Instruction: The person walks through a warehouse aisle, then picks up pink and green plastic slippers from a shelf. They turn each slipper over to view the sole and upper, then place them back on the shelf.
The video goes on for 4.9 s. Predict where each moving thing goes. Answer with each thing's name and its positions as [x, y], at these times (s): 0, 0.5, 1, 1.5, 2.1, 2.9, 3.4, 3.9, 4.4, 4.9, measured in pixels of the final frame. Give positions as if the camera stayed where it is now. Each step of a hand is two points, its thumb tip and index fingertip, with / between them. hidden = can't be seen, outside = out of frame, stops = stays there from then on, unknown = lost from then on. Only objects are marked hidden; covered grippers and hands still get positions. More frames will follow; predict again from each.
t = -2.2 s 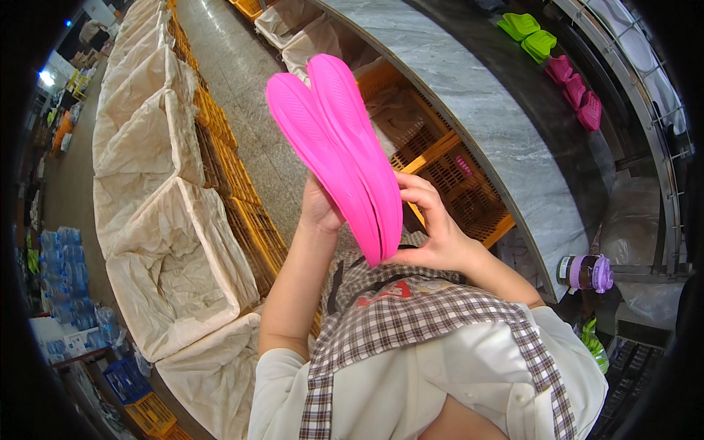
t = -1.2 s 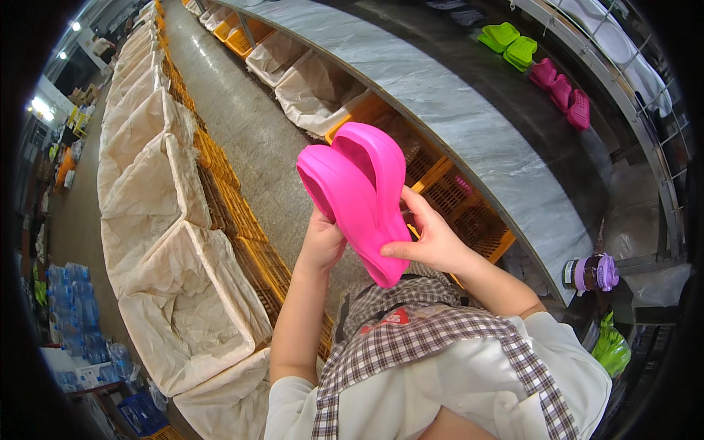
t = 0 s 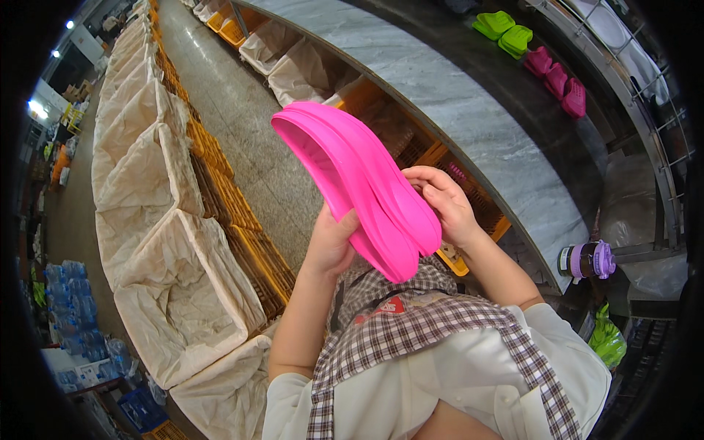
pair of pink slipper soles: [361, 189] [360, 183] [352, 181] [348, 185] [354, 183] [307, 200] [317, 197] [291, 205] [340, 197] [386, 176]
left hand: [360, 204]/[364, 178] [366, 209]/[353, 172] [364, 211]/[350, 174] [364, 217]/[349, 179] [351, 204]/[345, 172] [321, 197]/[336, 179] [315, 193]/[336, 175] [291, 191]/[313, 165] [330, 185]/[348, 169] [293, 170]/[342, 156]
right hand: [422, 191]/[402, 170] [412, 206]/[397, 177] [407, 205]/[394, 176] [408, 208]/[396, 177] [405, 213]/[389, 177] [379, 235]/[339, 194] [341, 238]/[337, 179] [439, 156]/[400, 133] [375, 226]/[370, 166] [415, 178]/[380, 172]

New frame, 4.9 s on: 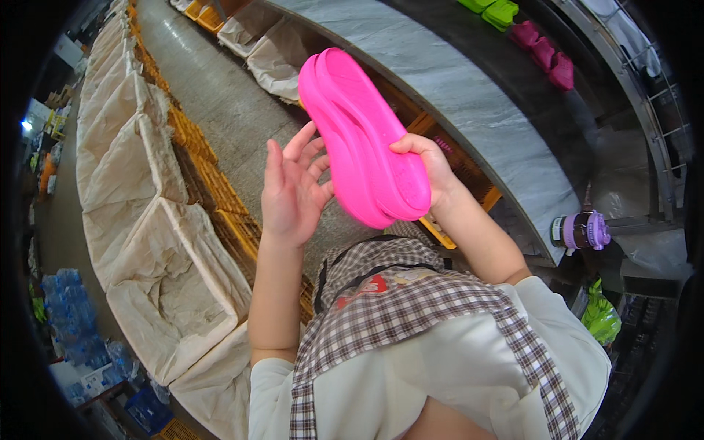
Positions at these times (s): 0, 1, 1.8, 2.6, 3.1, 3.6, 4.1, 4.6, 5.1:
pair of pink slipper soles: [363, 137] [423, 133] [547, 173] [552, 177] stops
pair of pink slipper soles: [562, 71] [562, 71] [562, 71] [562, 71] [564, 73] outside [265, 127] [311, 153] [306, 143]
left hand: [266, 139]/[319, 123] [330, 134]/[375, 129] [341, 162]/[350, 158] [364, 157]/[366, 156] [364, 178]/[365, 178] [362, 144]/[339, 123] [247, 131]/[281, 108] [291, 140]/[340, 133] [319, 139]/[348, 125]
right hand: [396, 142]/[360, 139] [451, 157]/[408, 140] [550, 181]/[545, 176] [560, 100]/[560, 101] [563, 96]/[566, 97] [491, 65]/[489, 59] [329, 223]/[329, 129] [342, 232]/[348, 136] [395, 181]/[366, 141]

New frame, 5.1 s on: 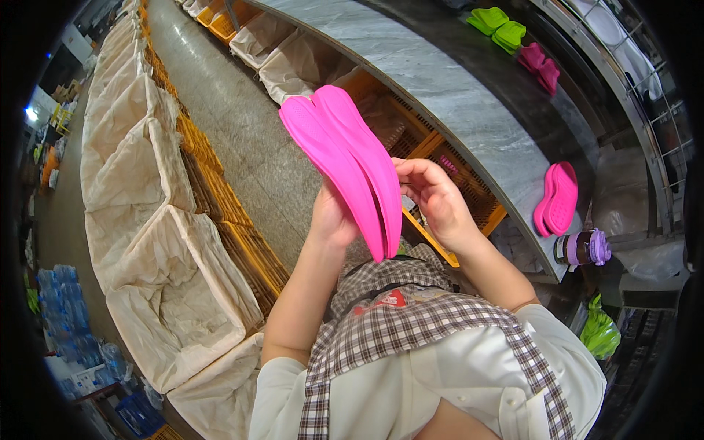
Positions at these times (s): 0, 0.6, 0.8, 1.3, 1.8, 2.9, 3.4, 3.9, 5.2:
pair of pink slipper soles: [350, 165] [372, 169] [376, 172] [381, 175] [382, 166] [390, 171] [375, 170] [371, 168] [314, 193]
left hand: [349, 159]/[376, 147] [354, 171]/[384, 163] [365, 178]/[387, 167] [365, 179]/[385, 166] [367, 181]/[375, 154] [380, 206]/[377, 171] [355, 184]/[364, 165] [357, 184]/[358, 167] [309, 191]/[330, 166]
right hand: [429, 204]/[396, 164] [431, 188]/[400, 165] [435, 192]/[403, 169] [442, 193]/[406, 171] [435, 182]/[408, 163] [410, 245]/[406, 156] [424, 194]/[404, 167] [424, 194]/[403, 174] [451, 167]/[418, 151]

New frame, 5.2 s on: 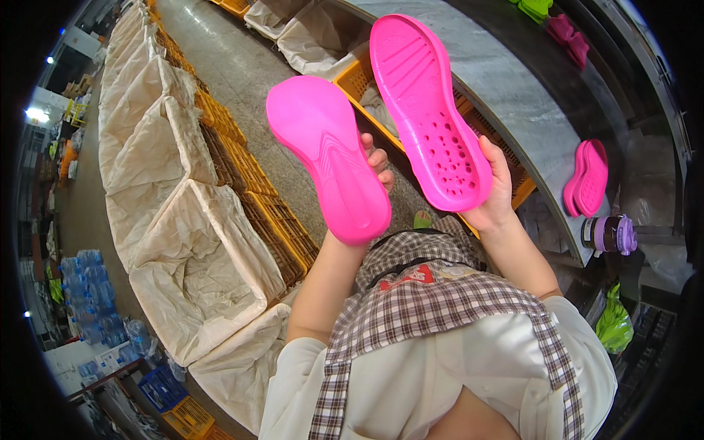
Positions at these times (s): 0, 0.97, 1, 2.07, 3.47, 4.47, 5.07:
pair of pink slipper soles: [333, 159] [456, 130] [469, 131] [568, 155] [572, 166] stops
pair of pink slipper soles: [576, 48] [576, 48] [576, 48] [576, 48] [572, 56] [248, 1] [260, 8]
left hand: [330, 158]/[352, 132] [419, 143]/[403, 117] [429, 145]/[413, 116] [345, 177]/[345, 173] [361, 91]/[360, 93] [246, 17]/[275, 9] [261, 22]/[288, 15]
right hand: [481, 134]/[446, 116] [447, 159]/[467, 122] [464, 151]/[476, 125] [545, 153]/[549, 147] [581, 89]/[582, 87] [270, 3]/outside [285, 0]/outside

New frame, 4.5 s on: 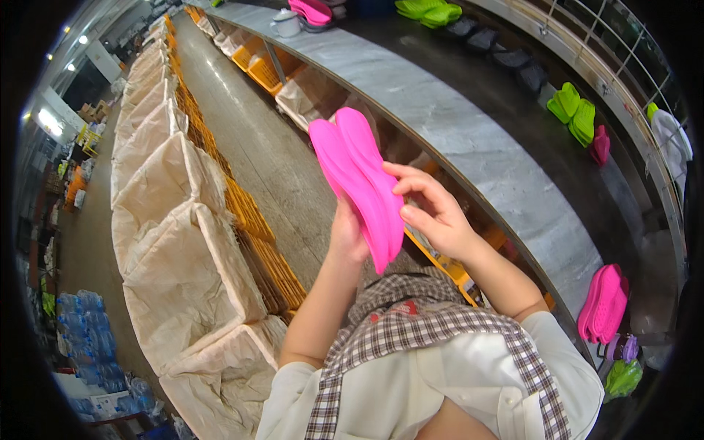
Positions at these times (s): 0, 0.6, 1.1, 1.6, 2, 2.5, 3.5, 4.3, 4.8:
pair of pink slipper soles: [361, 185] [377, 199] [379, 200] [391, 196] [406, 198] [391, 220] [404, 220] [396, 214] [351, 222]
left hand: [340, 185]/[372, 170] [357, 192]/[390, 186] [366, 193]/[395, 185] [389, 217]/[373, 180] [397, 226]/[381, 186] [388, 209]/[403, 195] [392, 223]/[394, 205] [387, 229]/[379, 200] [347, 216]/[366, 188]
right hand: [403, 211]/[395, 191] [420, 209]/[409, 182] [426, 214]/[407, 188] [420, 241]/[417, 178] [420, 259]/[423, 178] [431, 222]/[424, 208] [445, 236]/[431, 212] [432, 265]/[429, 218] [491, 198]/[457, 175]

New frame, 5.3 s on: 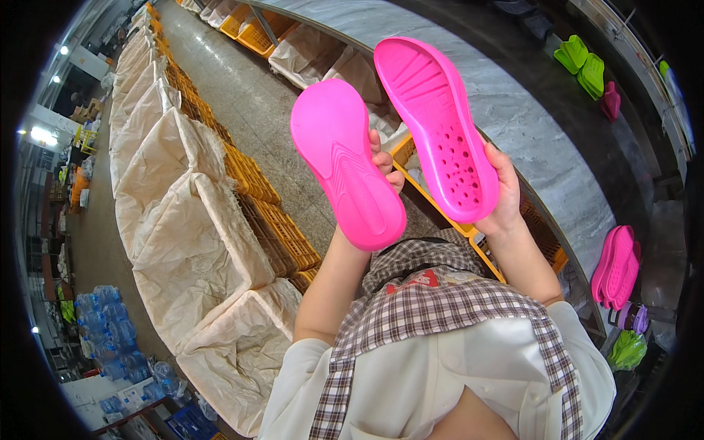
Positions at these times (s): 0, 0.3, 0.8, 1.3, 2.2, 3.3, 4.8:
pair of pink slipper soles: [347, 165] [349, 166] [364, 171] [433, 149] [596, 216] [596, 193] [594, 219]
pair of pink slipper soles: [611, 101] [611, 101] [611, 101] [611, 101] [611, 101] hidden [388, 144]
left hand: [342, 156]/[362, 127] [340, 157]/[366, 133] [379, 159]/[391, 144] [435, 166]/[409, 124] [442, 176]/[435, 159] [454, 199]/[443, 191] [389, 134]/[415, 125]
right hand: [490, 143]/[452, 119] [474, 151]/[437, 125] [436, 167]/[392, 151] [442, 184]/[463, 133] [604, 219]/[595, 218] [602, 122]/[604, 122] [591, 217]/[600, 214]

